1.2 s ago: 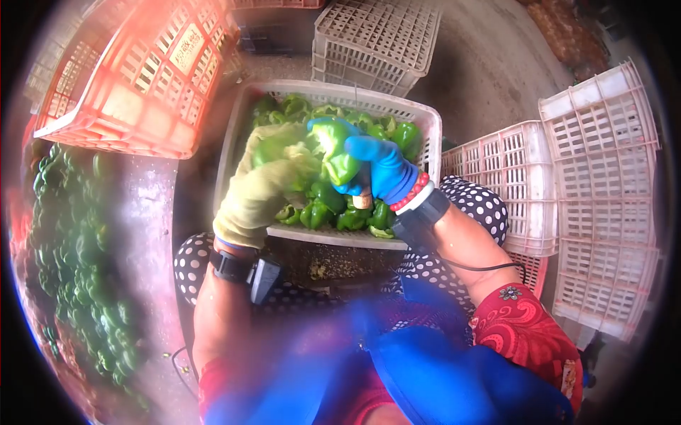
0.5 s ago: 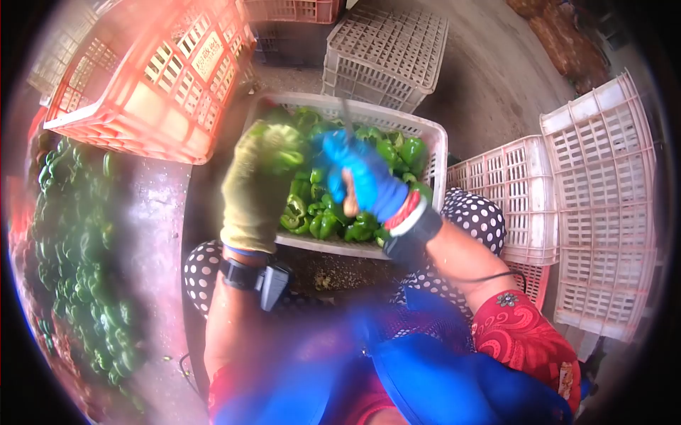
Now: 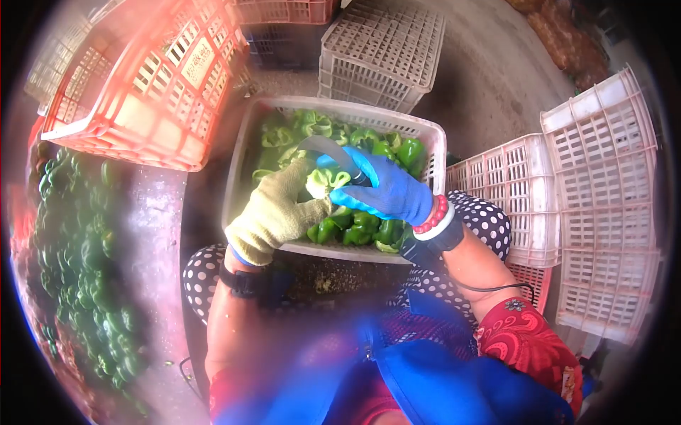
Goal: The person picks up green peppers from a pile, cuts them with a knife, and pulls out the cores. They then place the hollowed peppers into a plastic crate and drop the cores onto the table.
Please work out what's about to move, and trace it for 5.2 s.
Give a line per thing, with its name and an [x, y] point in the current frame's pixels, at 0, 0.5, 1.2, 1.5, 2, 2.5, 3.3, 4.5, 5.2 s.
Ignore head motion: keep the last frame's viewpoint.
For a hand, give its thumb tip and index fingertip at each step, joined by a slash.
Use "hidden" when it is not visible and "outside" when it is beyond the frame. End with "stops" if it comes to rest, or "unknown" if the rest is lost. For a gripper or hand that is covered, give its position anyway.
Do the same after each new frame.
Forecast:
curved knife with wooden handle: [360, 178] [352, 183] [356, 184] [361, 178] [359, 170] [377, 201] [355, 175] [339, 197] [388, 138]
green pepper half with pale core: [326, 186] [328, 179] [323, 186] [332, 178] [330, 170] [345, 171] [257, 193] hidden hidden
whole green bell pepper: hidden hidden hidden hidden hidden hidden [124, 301] [308, 177] hidden
left hand: [331, 199]/[320, 163] [318, 184]/[309, 160] [314, 180]/[317, 161] [316, 172]/[319, 162] [316, 161]/[319, 161] [241, 149]/[263, 146] [124, 298]/[117, 298] [310, 190]/[298, 181] [286, 193]/[276, 189]
right hand: [334, 198]/[316, 143] [329, 203]/[312, 158] [343, 174]/[312, 165] [353, 161]/[315, 154] [352, 146]/[316, 152] [378, 145]/[343, 158] [337, 189]/[337, 181] [343, 190]/[341, 145] [385, 120]/[370, 114]

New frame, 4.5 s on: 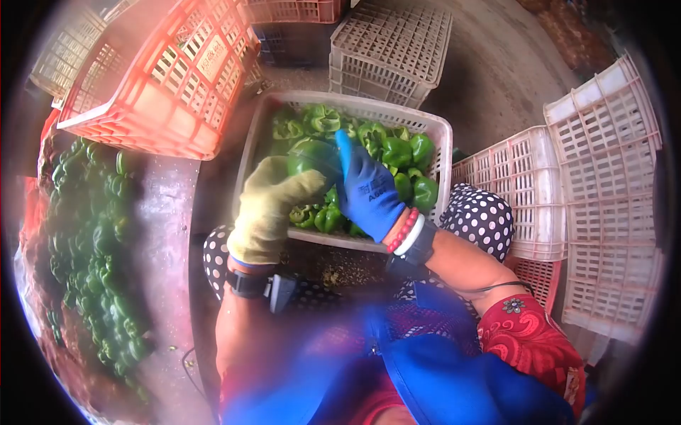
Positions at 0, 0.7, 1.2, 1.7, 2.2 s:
curved knife with wooden handle: [343, 183] [390, 127] [391, 140] [389, 145] [368, 145]
whole green bell pepper: [312, 160] hidden hidden hidden [330, 151]
left hand: [313, 172]/[303, 165] [294, 182]/[285, 179] [320, 182]/[303, 158] [326, 168]/[310, 157] [333, 160]/[339, 142]
right hand: [347, 177]/[344, 133] [387, 110]/[373, 105] [377, 131]/[369, 132] [370, 137]/[366, 136] [349, 138]/[338, 134]

